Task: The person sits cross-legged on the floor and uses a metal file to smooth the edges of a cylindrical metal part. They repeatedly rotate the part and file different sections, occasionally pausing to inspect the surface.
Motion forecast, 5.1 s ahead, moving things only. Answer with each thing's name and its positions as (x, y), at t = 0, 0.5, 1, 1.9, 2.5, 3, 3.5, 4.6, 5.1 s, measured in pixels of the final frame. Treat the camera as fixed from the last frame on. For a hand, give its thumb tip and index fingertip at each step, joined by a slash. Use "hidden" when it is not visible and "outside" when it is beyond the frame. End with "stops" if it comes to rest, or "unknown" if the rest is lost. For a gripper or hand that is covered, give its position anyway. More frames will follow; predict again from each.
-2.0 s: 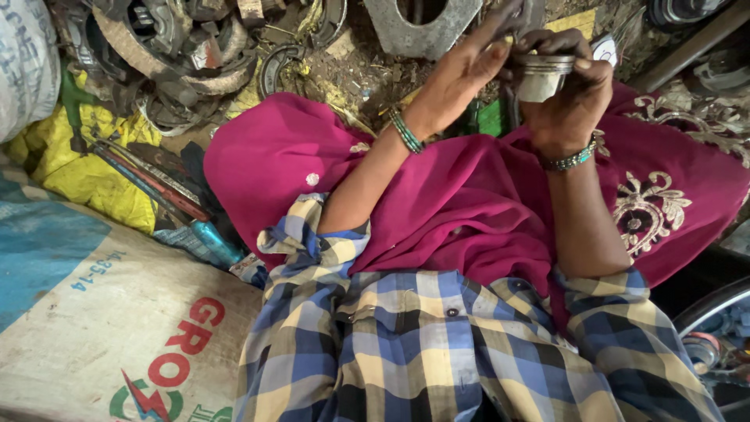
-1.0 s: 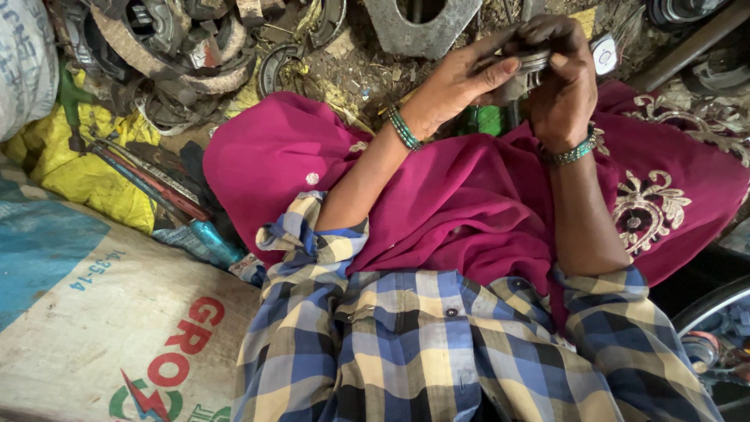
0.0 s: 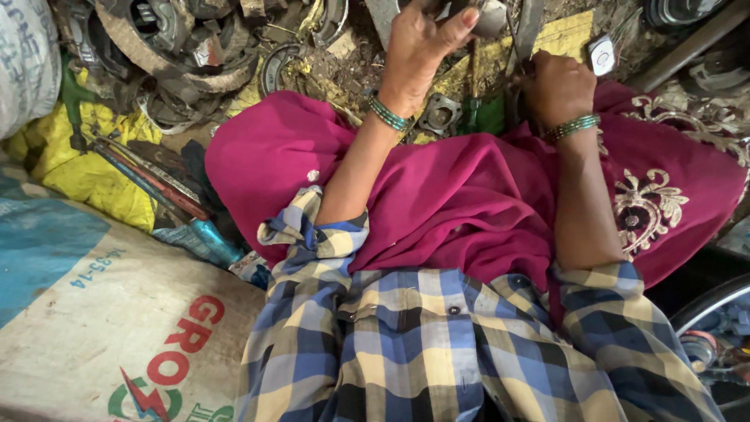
cylindrical metal piston: (483, 16) hidden hidden outside outside outside outside outside outside
flat metal file: (517, 49) outside outside outside outside outside outside outside outside
right hand: (513, 77)/(538, 70) (575, 43)/(571, 15) (530, 64)/(524, 27) (599, 30)/outside (605, 52)/(598, 13) (617, 34)/outside (622, 53)/(619, 15) (637, 19)/outside (605, 73)/(591, 33)

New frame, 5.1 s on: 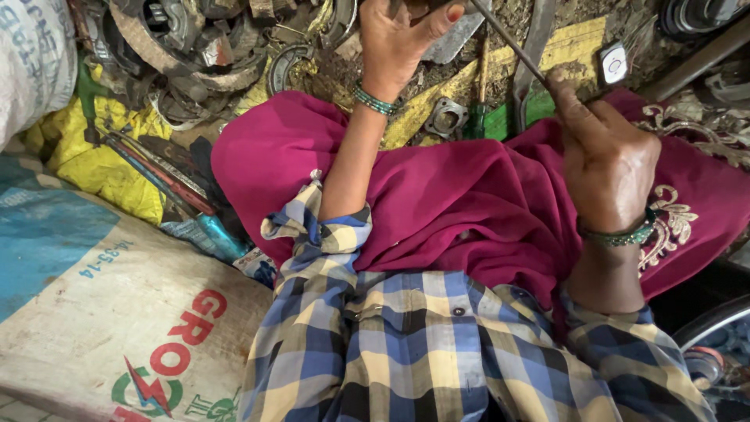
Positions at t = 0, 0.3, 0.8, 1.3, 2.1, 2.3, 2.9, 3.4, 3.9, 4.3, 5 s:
cylindrical metal piston: (422, 6) (421, 8) (479, 20) (427, 14) (490, 40) (505, 41) (450, 15) (410, 7) (413, 7) (429, 7) (420, 8)
flat metal file: (516, 47) (511, 49) (555, 34) (503, 47) (529, 59) (569, 60) (550, 47) (492, 53) (490, 51) (524, 46) (496, 53)
left hand: (449, 20)/outside (444, 25)/outside (485, 54)/outside (415, 7)/outside (479, 56)/(472, 14) (499, 79)/(490, 4) (461, 44)/(449, 2) (424, 32)/outside (430, 30)/outside (441, 35)/(432, 8) (434, 35)/outside
right hand: (571, 110)/(559, 79) (566, 112)/(554, 81) (580, 88)/(578, 64) (555, 109)/(545, 82) (501, 77)/(494, 66) (522, 69)/(523, 55) (561, 73)/(561, 41) (539, 109)/(537, 85) (536, 105)/(533, 81) (559, 95)/(553, 71) (550, 112)/(544, 88)

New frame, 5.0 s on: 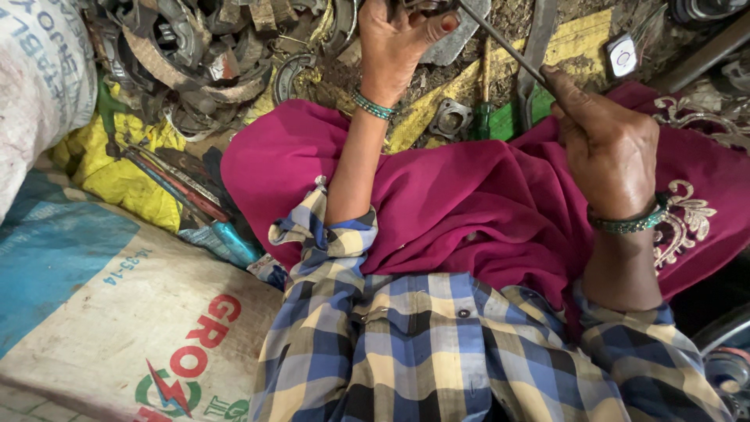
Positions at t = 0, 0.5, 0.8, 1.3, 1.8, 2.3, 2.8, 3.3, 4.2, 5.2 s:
cylindrical metal piston: (427, 6) (436, 6) (429, 7) (432, 6) (436, 11) (431, 8) (431, 9) (429, 9) (427, 6) (499, 46)
flat metal file: (506, 47) (532, 42) (514, 49) (519, 47) (531, 40) (522, 47) (517, 49) (515, 50) (514, 47) (598, 50)
left hand: (441, 32)/outside (451, 36)/(442, 7) (445, 32)/outside (445, 33)/outside (468, 36)/outside (451, 32)/(433, 1) (450, 33)/outside (447, 34)/(430, 5) (459, 28)/outside (512, 93)/(500, 18)
right hand: (565, 105)/(557, 80) (578, 92)/(570, 65) (571, 107)/(563, 78) (572, 107)/(566, 75) (572, 86)/(565, 58) (573, 112)/(570, 81) (566, 110)/(564, 82) (560, 110)/(560, 87) (564, 103)/(559, 77) (551, 69)/(550, 63)

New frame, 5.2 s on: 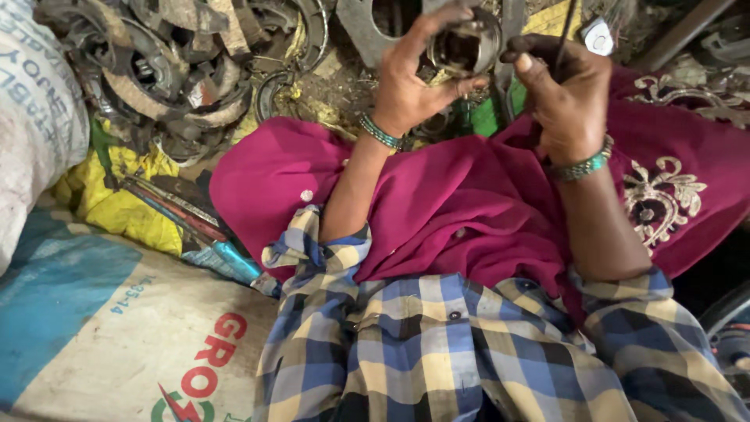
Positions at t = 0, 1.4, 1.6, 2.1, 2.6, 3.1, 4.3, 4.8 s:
cylindrical metal piston: (464, 43) (445, 28) (435, 24) (438, 26) (435, 33) (426, 29) (427, 36) (437, 34)
flat metal file: (565, 35) (540, 34) (544, 35) (589, 32) (507, 29) (507, 11) (511, 15) (512, 20)
left hand: (484, 87)/(460, 16) (472, 59)/(435, 1) (466, 49)/outside (464, 56)/outside (465, 57)/(418, 2) (458, 56)/(410, 3) (455, 73)/(417, 6) (430, 79)/(428, 11)
right hand: (521, 59)/(520, 53) (537, 57)/(551, 12) (536, 92)/(555, 56) (541, 91)/(551, 66) (504, 79)/(498, 42) (509, 72)/(510, 24) (517, 64)/(525, 11) (519, 57)/(526, 12)

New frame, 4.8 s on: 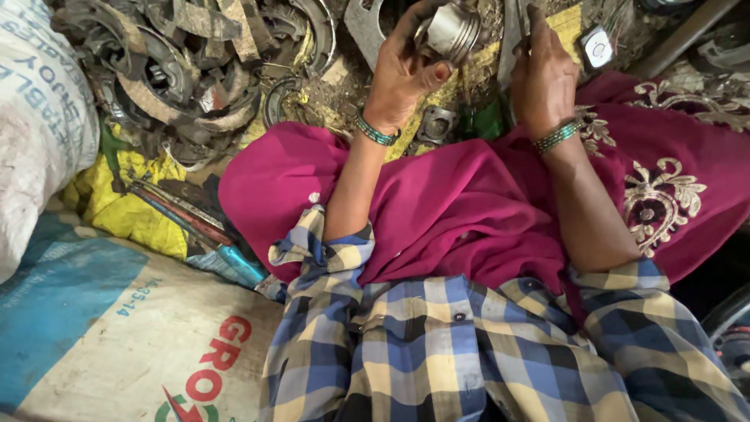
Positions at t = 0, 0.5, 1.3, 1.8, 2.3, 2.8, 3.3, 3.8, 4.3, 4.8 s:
cylindrical metal piston: (449, 33) (473, 52) (471, 46) (470, 52) (467, 51) (446, 31) (446, 28) (454, 56) (442, 31) (441, 42)
flat metal file: (521, 21) (531, 35) stops
left hand: (443, 77)/(440, 10) (483, 96)/(476, 24) (478, 79)/(472, 38) (470, 64)/(473, 55) (469, 59)/(468, 31) (437, 22)/(452, 17) (435, 10)/(450, 9) (454, 20)/(474, 9) (429, 3)/(439, 2) (433, 3)/outside
right hand: (529, 58)/(536, 13) (514, 58)/(505, 80) (510, 56)/(515, 49) (504, 50)/(510, 45) (506, 41)/(510, 36) (481, 23)/(482, 17) (473, 15)/(476, 8) (494, 54)/(492, 33) (471, 72)/(481, 60) (476, 54)/(495, 33)

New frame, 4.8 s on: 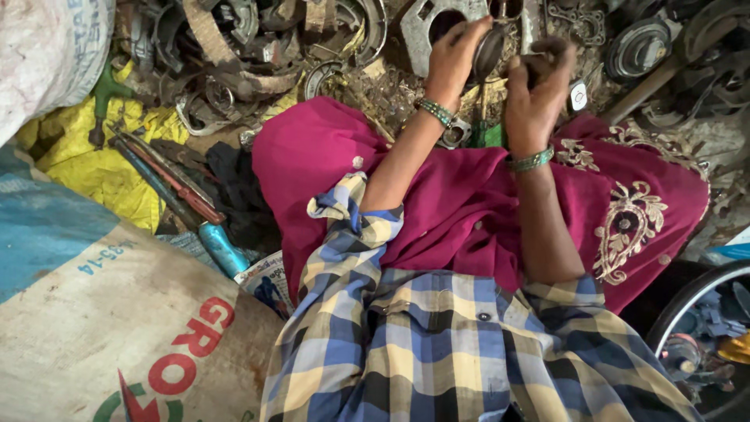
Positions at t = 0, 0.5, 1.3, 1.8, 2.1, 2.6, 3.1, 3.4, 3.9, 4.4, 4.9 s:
cylindrical metal piston: (484, 52) (480, 43) outside outside (490, 19) (528, 70) (526, 67) (524, 69) (520, 73) (532, 70) (552, 66)
left hand: (490, 15)/(494, 19) (485, 14)/(478, 16) outside outside (487, 10)/outside (525, 80)/(531, 44) (528, 90)/(535, 33) (525, 95)/(533, 38) (525, 101)/(538, 39) (527, 105)/(545, 54) (541, 102)/(542, 42)
right hand: (521, 60)/(544, 43) (498, 74)/(505, 52) outside unknown

